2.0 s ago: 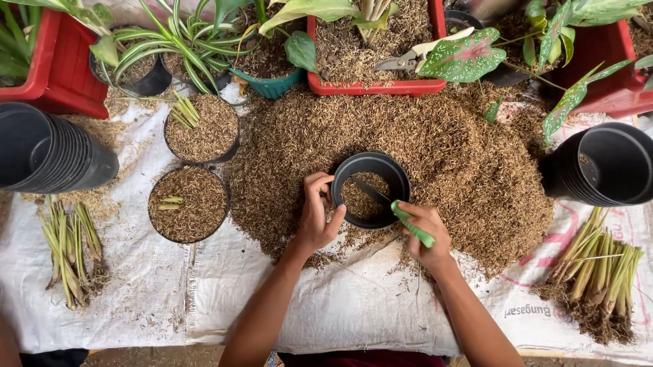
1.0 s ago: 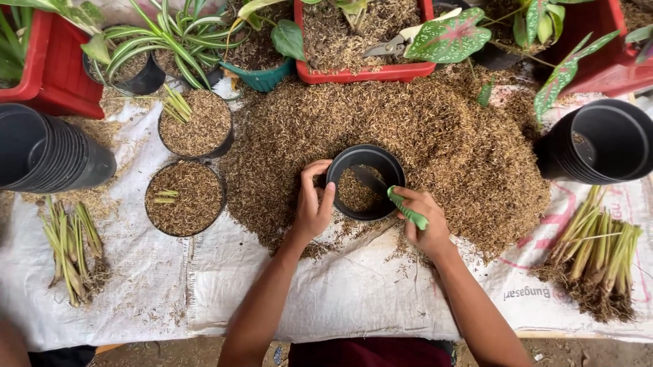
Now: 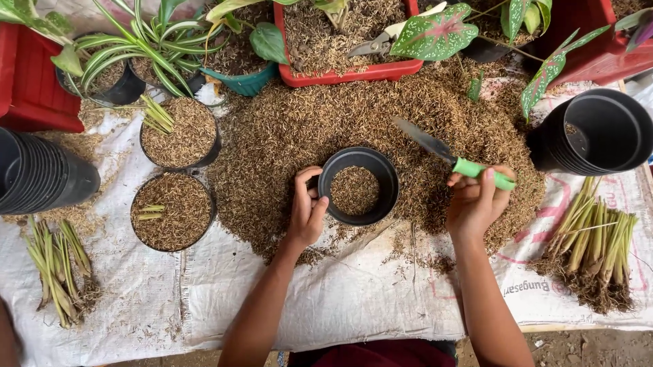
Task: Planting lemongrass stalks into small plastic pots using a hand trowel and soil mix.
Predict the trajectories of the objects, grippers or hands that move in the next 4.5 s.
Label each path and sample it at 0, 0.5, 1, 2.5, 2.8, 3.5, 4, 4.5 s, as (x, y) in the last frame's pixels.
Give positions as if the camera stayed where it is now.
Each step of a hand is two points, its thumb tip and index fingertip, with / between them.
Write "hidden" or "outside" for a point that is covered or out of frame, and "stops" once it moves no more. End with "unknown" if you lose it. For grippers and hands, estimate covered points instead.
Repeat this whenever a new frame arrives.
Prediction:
green-handled hand trowel: (455, 163) (449, 173) (421, 160) (441, 171) (457, 164) (428, 154) (431, 161) (435, 153)
right hand: (492, 170)/(494, 166) (478, 174)/(490, 171) (439, 165)/(451, 162) (468, 187)/(487, 190) (484, 172)/(500, 170) (450, 162)/(463, 159) (456, 172)/(473, 168) (424, 190)/(432, 148)

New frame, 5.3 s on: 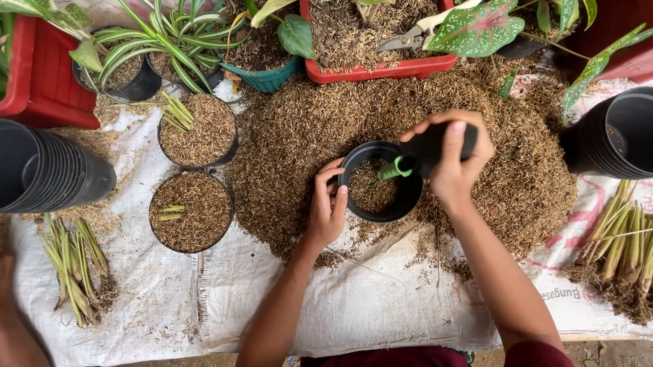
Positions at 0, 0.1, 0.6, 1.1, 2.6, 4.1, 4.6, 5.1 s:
green-handled hand trowel: (413, 159) (399, 162) (388, 169) (387, 168) (386, 171) (402, 171) (404, 160) (403, 178)
right hand: (459, 123)/(434, 123) (421, 128)/(404, 137) (404, 132)/(387, 146) (426, 130)/(382, 148) (436, 157)/(389, 162) (447, 156)/(398, 162) (453, 139)/(405, 147) (451, 167)/(402, 171)

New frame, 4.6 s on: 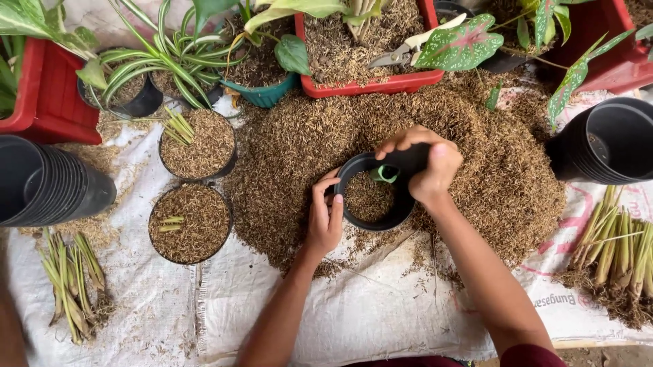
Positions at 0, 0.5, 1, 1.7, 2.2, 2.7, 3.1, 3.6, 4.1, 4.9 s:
green-handled hand trowel: (396, 167) (395, 185) (393, 174) (391, 172) (375, 174) (384, 174) (382, 178) (366, 187) (374, 193) (381, 180)
left hand: (337, 195)/(339, 182) (336, 194)/(338, 182) (336, 195)/(337, 183) (338, 195)/(338, 180) (338, 194)/(339, 167) stops
right hand: (441, 146)/(397, 155) (441, 172)/(395, 178) (453, 147)/(406, 156) (455, 138)/(408, 146) (427, 149)/(385, 159) (436, 152)/(393, 158) (434, 148)/(392, 156) (404, 155)/(365, 167) (390, 153)/(358, 172) (413, 152)/(372, 165)

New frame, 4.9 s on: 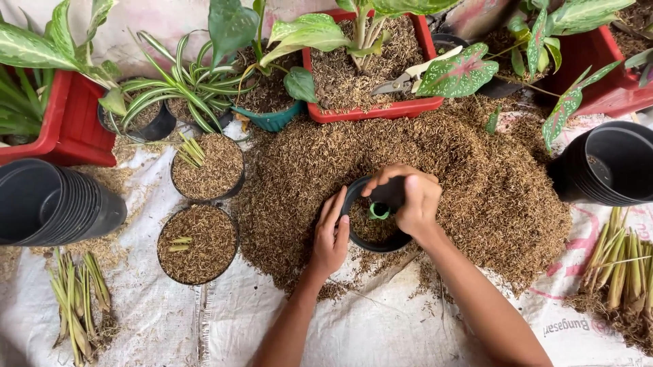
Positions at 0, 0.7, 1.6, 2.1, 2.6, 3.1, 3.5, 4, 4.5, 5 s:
green-handled hand trowel: (384, 202) (404, 218) (393, 208) (406, 195) (395, 195) (388, 194) (381, 206) (377, 205) (389, 192) (454, 180)
right hand: (414, 175)/(376, 188) (440, 195)/(396, 205) (423, 183)/(385, 192) (440, 173)/(400, 181) (430, 167)/(391, 180) (434, 163)/(392, 172) (403, 177)/(371, 188) (394, 177)/(366, 188) (386, 181)/(378, 168) (420, 203)/(421, 192)

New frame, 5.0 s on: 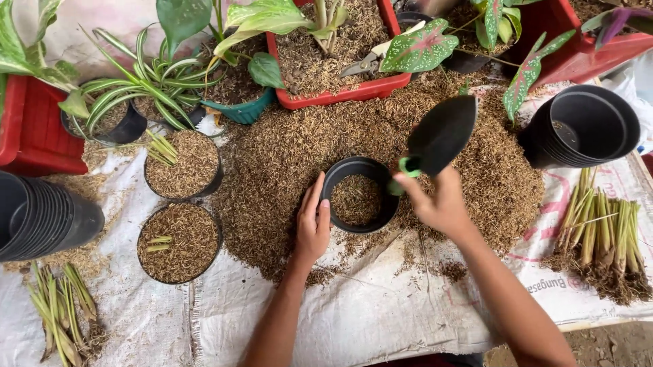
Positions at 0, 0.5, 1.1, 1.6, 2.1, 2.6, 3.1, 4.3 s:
green-handled hand trowel: (424, 153) (447, 171) stops
small bunch of lemongrass stalks: hidden hidden hidden hidden hidden hidden (593, 225) (515, 177)
left hand: (323, 201)/(321, 175) (323, 202)/(318, 180) (327, 201)/(324, 185) (320, 211)/(313, 195) (321, 209)/(314, 187) (319, 207)/(312, 184) stops
right hand: (395, 179)/(394, 168) (440, 187)/(461, 156) (402, 228)/(404, 192) (437, 212)/(446, 213) (577, 231)/(576, 230) (571, 253)/(599, 259) (577, 248)/(588, 233) (489, 197)/(481, 182)

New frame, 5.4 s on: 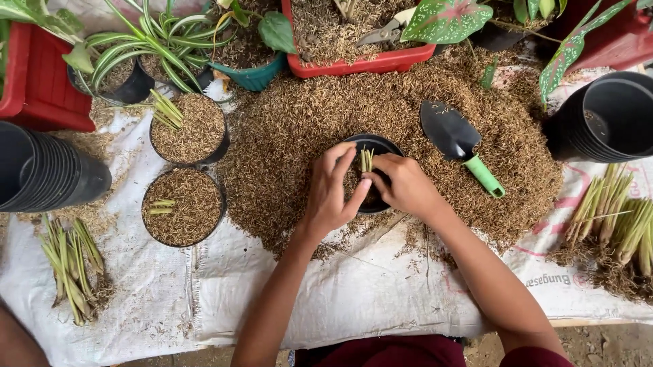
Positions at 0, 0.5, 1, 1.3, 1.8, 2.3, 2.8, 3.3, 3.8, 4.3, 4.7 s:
green-handled hand trowel: (468, 158) (468, 158) (469, 157) (488, 147) (460, 152) (475, 156) (488, 169) (458, 157) (455, 149) (444, 145) (450, 150)
left hand: (364, 180)/(357, 148) (368, 178)/(364, 149) (365, 174)/(361, 154) (365, 174)/(355, 153) (364, 172)/(365, 174) (364, 173)/(370, 169) stops
right hand: (368, 178)/(368, 176) (382, 179)/(383, 155) (466, 169)/(479, 151) (487, 162)/(492, 144) (462, 161)/(476, 157) (517, 151)/(516, 153) (527, 152)/(536, 157) (480, 156)/(491, 153) (477, 153)/(489, 150) (468, 156)/(478, 151) (477, 159)/(488, 154)

